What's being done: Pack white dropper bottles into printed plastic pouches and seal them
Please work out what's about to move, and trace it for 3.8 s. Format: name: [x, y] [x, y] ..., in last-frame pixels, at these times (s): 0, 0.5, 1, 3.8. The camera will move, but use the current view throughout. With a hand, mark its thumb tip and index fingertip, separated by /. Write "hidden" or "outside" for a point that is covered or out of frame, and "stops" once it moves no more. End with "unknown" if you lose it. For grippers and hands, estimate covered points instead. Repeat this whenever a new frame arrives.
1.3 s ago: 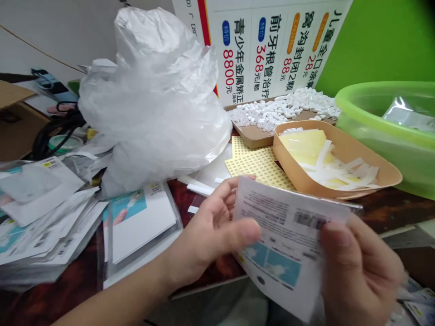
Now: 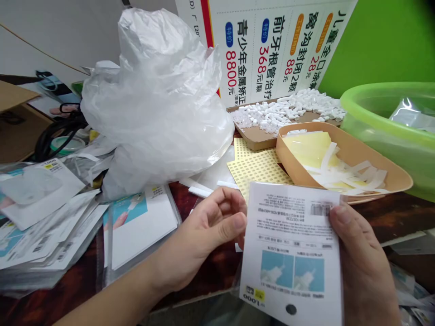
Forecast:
printed plastic pouch: [291, 254] [293, 258] [269, 254] [344, 214]
left hand: [251, 220]/[244, 212] [258, 237]/[257, 241] [254, 229]/[242, 246] [229, 234]/[243, 245]
right hand: [326, 210]/[309, 207] [329, 208]/[314, 210] [299, 224]/[324, 204] [357, 162]/[317, 146]

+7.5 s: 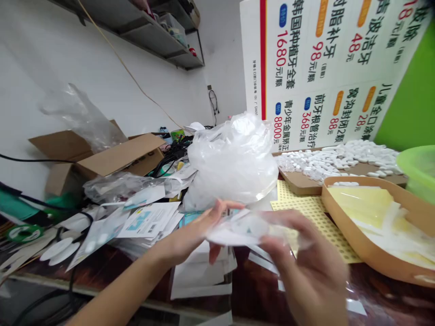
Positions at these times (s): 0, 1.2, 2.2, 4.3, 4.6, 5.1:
printed plastic pouch: [248, 231] [271, 247] [285, 266] [277, 253] [273, 247] [268, 245]
white adhesive backing strip: hidden [276, 216] [286, 218] hidden hidden hidden
left hand: [224, 198]/[242, 214] [282, 260]/[281, 230] [282, 252]/[276, 229] [258, 212]/[265, 213] [253, 208]/[259, 212] [267, 227]/[266, 224]
right hand: [263, 236]/[269, 221] [274, 229]/[267, 219] [369, 209]/[369, 213] [414, 225]/outside [277, 224]/[271, 221] [283, 231]/[279, 225]

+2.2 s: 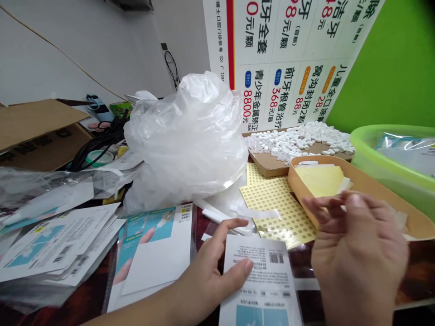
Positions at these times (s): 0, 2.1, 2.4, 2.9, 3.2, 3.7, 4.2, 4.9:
printed plastic pouch: [258, 288] [246, 263] [241, 267] [239, 279] [241, 287] [247, 288] [249, 285] [252, 281]
left hand: [253, 259]/[246, 225] [224, 211]/[233, 209] [215, 210]/[225, 212] [235, 233]/[234, 227] [229, 226]/[238, 228] [231, 229]/[242, 228] [232, 230]/[241, 223] [218, 229]/[223, 234]
right hand: [348, 197]/[346, 202] [407, 220]/outside [247, 229]/[239, 219] [255, 236]/[249, 227] [256, 235]/[253, 228] [257, 241]/[255, 232] [263, 232]/[256, 228] [283, 228]/[281, 230]

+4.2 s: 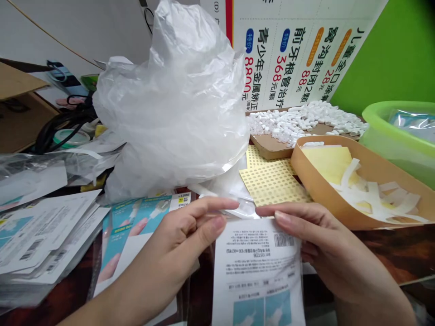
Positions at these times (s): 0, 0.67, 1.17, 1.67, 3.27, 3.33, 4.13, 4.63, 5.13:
printed plastic pouch: [258, 281] [264, 278] [275, 273] [277, 279] [260, 254] [259, 255] [257, 250] [272, 283] [225, 290]
left hand: [235, 219]/[245, 210] [218, 217]/[224, 223] [223, 229]/[225, 250] [217, 232]/[215, 250] [233, 224]/[200, 245] [233, 224]/[201, 245] [233, 225]/[205, 211] [241, 261]/[242, 262] [240, 230]/[233, 244]
right hand: [273, 220]/[262, 214] [299, 215]/[295, 217] [309, 213]/[330, 238] [312, 216]/[337, 246] [282, 202]/[300, 183] [285, 199]/[298, 183] [285, 221]/[279, 231] [282, 239]/[278, 257] [252, 251]/[248, 252]

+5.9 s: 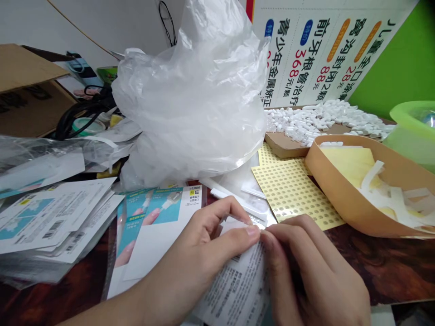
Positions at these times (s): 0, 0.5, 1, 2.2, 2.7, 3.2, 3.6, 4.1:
printed plastic pouch: [238, 283] [237, 281] [239, 271] [269, 257] [314, 205] [267, 211] [263, 216] [250, 220]
left hand: [265, 229]/[250, 240] [256, 216]/[247, 240] [256, 219]/[242, 235] [260, 204]/[241, 215] [260, 204]/[263, 185] [233, 201]/[243, 213] [243, 208]/[240, 215] [238, 215]/[231, 235]
right hand: [266, 242]/[264, 252] [267, 239]/[263, 253] [268, 234]/[260, 248] unknown

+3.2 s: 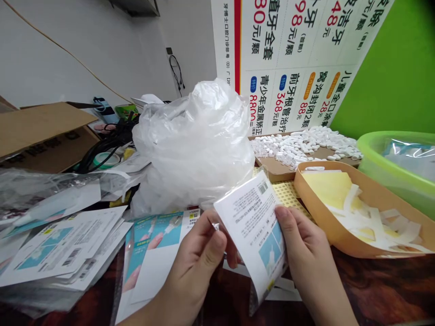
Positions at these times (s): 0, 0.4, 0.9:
printed plastic pouch: [253, 235] [250, 239] [236, 243]
left hand: [223, 228]/[234, 237] [231, 233]/[231, 239] [228, 239]/[224, 257]
right hand: [276, 210]/[283, 239] [269, 214]/[272, 241] [246, 258]/[236, 240]

